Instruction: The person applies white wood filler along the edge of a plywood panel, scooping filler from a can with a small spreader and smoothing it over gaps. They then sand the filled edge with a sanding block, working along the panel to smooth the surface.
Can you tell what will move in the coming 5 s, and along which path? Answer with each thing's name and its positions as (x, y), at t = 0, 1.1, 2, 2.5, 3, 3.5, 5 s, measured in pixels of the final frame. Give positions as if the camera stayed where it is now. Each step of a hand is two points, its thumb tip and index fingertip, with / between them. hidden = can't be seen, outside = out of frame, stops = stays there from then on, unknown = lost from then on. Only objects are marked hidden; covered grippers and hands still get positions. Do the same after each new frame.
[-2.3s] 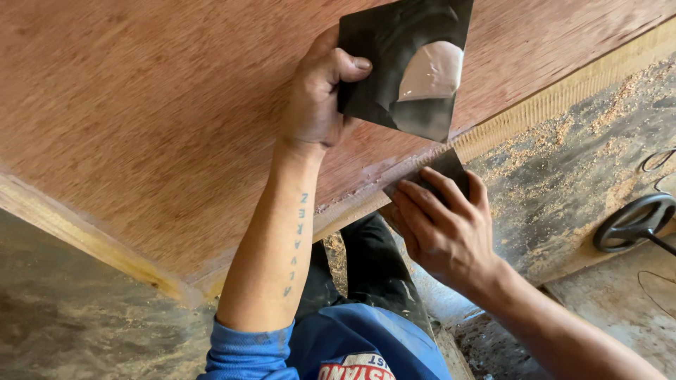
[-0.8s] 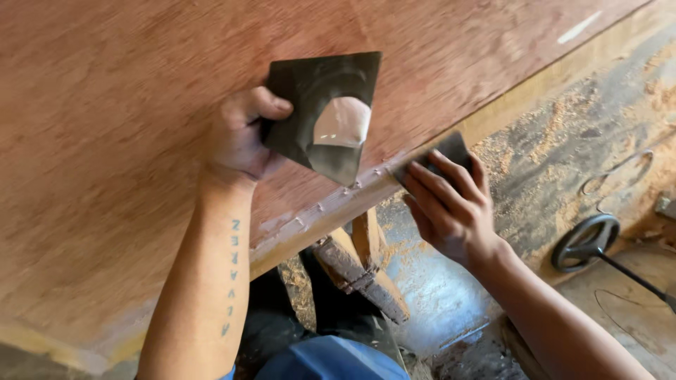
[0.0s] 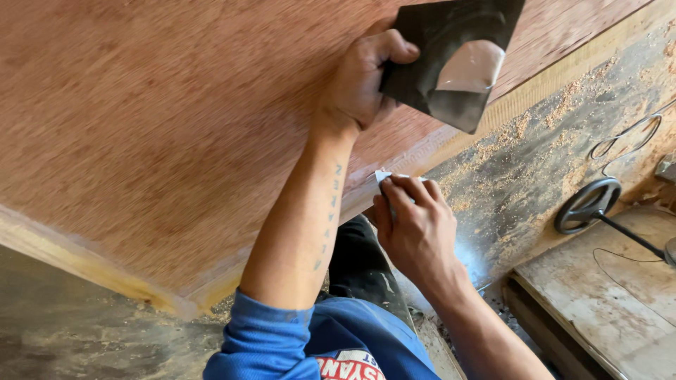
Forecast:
square metal plate with blob of filler: (452, 59) (448, 55) (428, 55) (447, 54) (268, 106) (257, 203) (571, 204)
small dark metal spreader: (393, 186) (462, 130) (515, 110) (520, 81) (363, 221) (351, 232) (646, 228)
left hand: (423, 29)/(430, 29) (424, 16)/(427, 18) (395, 26)/(422, 13) (417, 26)/(437, 22) (224, 112)/(240, 72) (230, 229)/(229, 177) (560, 205)/(547, 177)
right hand: (379, 198)/(382, 185) (434, 165)/(426, 146) (485, 127)/(486, 108) (504, 95)/(502, 83) (368, 220)/(369, 207) (358, 232)/(355, 221) (642, 252)/(650, 240)

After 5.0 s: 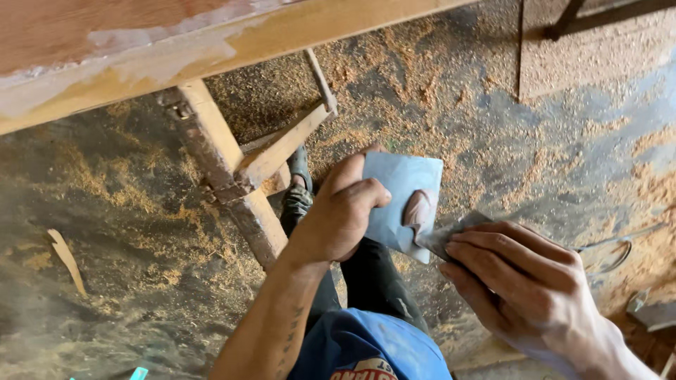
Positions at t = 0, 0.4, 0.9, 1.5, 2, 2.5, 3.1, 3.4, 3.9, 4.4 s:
square metal plate with blob of filler: (399, 201) (294, 157) (275, 162) (275, 159) (292, 144) (309, 131) (265, 151) (243, 151) (250, 153) (244, 150)
small dark metal spreader: (456, 236) (444, 146) (303, 8) (365, 12) (414, 13) (428, 12) (376, 28) outside (302, 14) (379, 16)
left hand: (380, 192)/(384, 164) (268, 163)/(284, 126) (253, 157)/(279, 125) (253, 150)/(278, 112) (266, 145)/(285, 104) (279, 139)/(300, 107) (237, 152)/(261, 119) (220, 154)/(243, 118) (227, 154)/(248, 114) (219, 152)/(243, 121)
right hand: (449, 271)/(457, 253) (426, 155)/(418, 143) (285, 32)/(284, 10) (350, 28)/(350, 9) (389, 31)/(392, 13) (409, 26)/(410, 1) (368, 31)/(372, 23) outside (288, 6)/(296, 7) (356, 17)/(358, 8)

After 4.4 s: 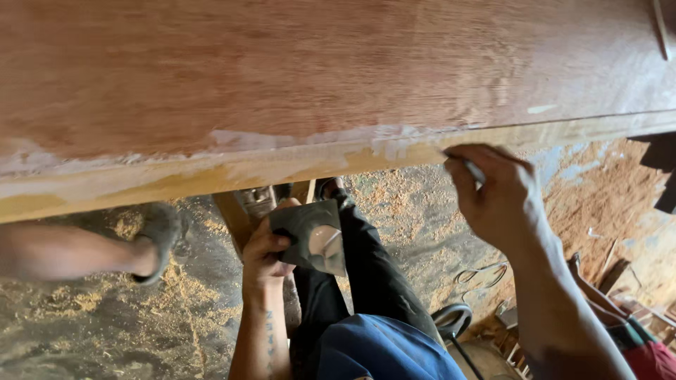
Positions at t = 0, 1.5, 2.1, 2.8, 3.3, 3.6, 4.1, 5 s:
square metal plate with blob of filler: (309, 235) (324, 234) (293, 242) (313, 224) (240, 266) (226, 262) (330, 244) (348, 263)
small dark metal spreader: (468, 167) (423, 167) (392, 161) (393, 251) (343, 213) (235, 49) (236, 34) (324, 35)
left hand: (284, 235)/(307, 205) (296, 230)/(317, 182) (270, 234)/(289, 189) (297, 239)/(305, 216) (216, 283)/(223, 238) (209, 285)/(200, 241) (325, 271)/(289, 240) (349, 284)/(314, 261)
right hand: (448, 160)/(447, 149) (415, 162)/(418, 145) (385, 162)/(388, 148) (412, 239)/(392, 223) (338, 226)/(320, 208) (270, 109)/(239, 101) (285, 79)/(252, 83) (366, 73)/(333, 80)

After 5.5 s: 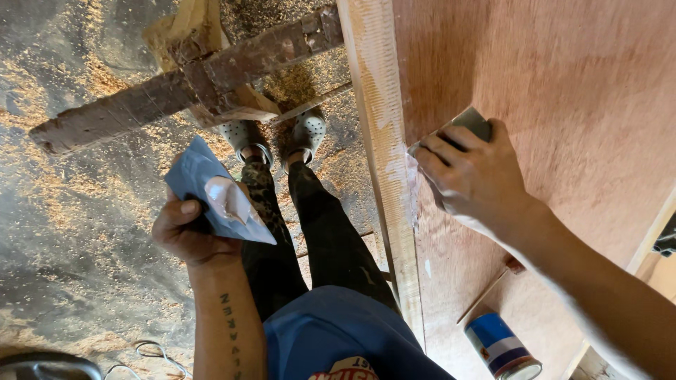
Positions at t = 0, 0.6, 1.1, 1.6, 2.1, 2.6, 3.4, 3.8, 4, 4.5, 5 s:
square metal plate with blob of filler: (214, 193) (214, 194) (214, 191) (225, 199) (297, 203) (364, 188) (330, 203) (258, 184) (252, 191) (231, 173) (242, 188)
small dark metal spreader: (452, 135) (452, 177) (450, 211) (448, 225) (476, 208) (441, 237) (408, 235) (390, 14) (395, 51) (427, 221) (444, 173)
left hand: (189, 205)/(193, 153) (187, 202)/(203, 163) (187, 202)/(204, 171) (197, 208)/(205, 162) (261, 208)/(279, 165) (337, 199)/(349, 163) (299, 207)/(316, 168) (224, 200)/(231, 150) (220, 206)/(224, 158) (198, 190)/(206, 139) (214, 200)/(223, 155)
right hand: (432, 178)/(422, 149) (430, 211)/(422, 188) (427, 237)/(422, 217) (434, 243)/(429, 231) (469, 214)/(461, 195) (468, 263)/(457, 229) (395, 256)/(400, 232) (391, 35)/(393, 23) (381, 68)/(393, 52) (405, 233)/(405, 216) (417, 203)/(420, 179)

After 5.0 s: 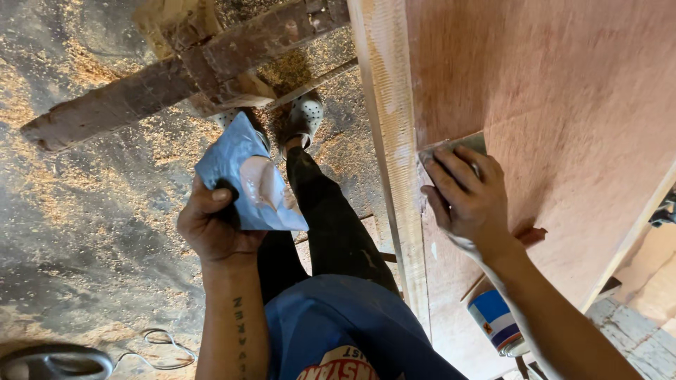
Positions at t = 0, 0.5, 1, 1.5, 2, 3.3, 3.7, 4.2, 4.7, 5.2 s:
square metal plate with blob of filler: (248, 178) (264, 170) (273, 163) (272, 166) (433, 235) outside outside outside outside outside
small dark metal spreader: (452, 155) (452, 190) (473, 163) (461, 200) (503, 318) outside outside outside outside outside
left hand: (221, 192)/(226, 145) (236, 183)/(244, 134) (245, 173)/(260, 129) (247, 171)/(260, 124) (411, 242)/(425, 195) (378, 378)/(397, 358) outside/(353, 378) outside outside outside
right hand: (424, 187)/(428, 162) (425, 217)/(427, 196) (445, 191)/(447, 170) (436, 222)/(432, 203) (521, 333)/(510, 298) outside outside outside outside outside

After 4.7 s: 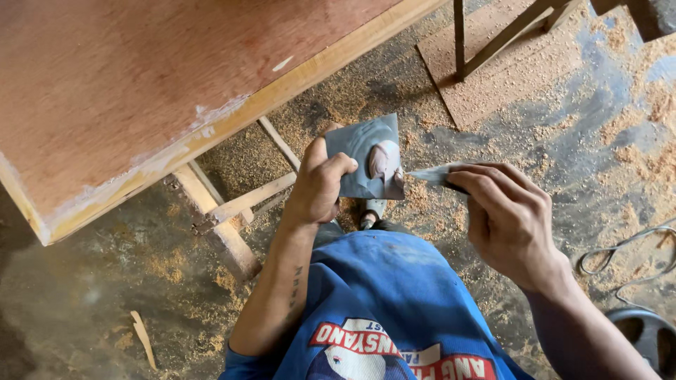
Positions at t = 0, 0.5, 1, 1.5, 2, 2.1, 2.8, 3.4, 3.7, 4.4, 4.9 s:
square metal plate with blob of filler: (364, 158) (374, 171) (380, 178) (378, 171) (383, 166) (380, 166) (266, 131) (188, 60) stops
small dark metal spreader: (441, 176) (424, 187) (443, 208) (430, 211) (418, 184) (409, 190) (385, 199) (271, 156) (254, 112) (265, 87) (274, 77)
left hand: (347, 161)/(354, 138) (362, 183)/(360, 160) (370, 190)/(364, 181) (367, 183)/(357, 179) (372, 180)/(372, 166) (370, 179)/(371, 165) (245, 145)/(247, 117) (174, 71)/(168, 48) (183, 74)/(169, 51) stops
right hand: (476, 188)/(457, 176) (449, 203)/(430, 185) (435, 212)/(432, 199) (435, 216)/(433, 207) (439, 190)/(433, 182) (432, 194)/(424, 186) (392, 200)/(389, 195) (287, 142)/(279, 150) (250, 125)/(249, 113) (257, 109)/(255, 100) (268, 101)/(264, 90)

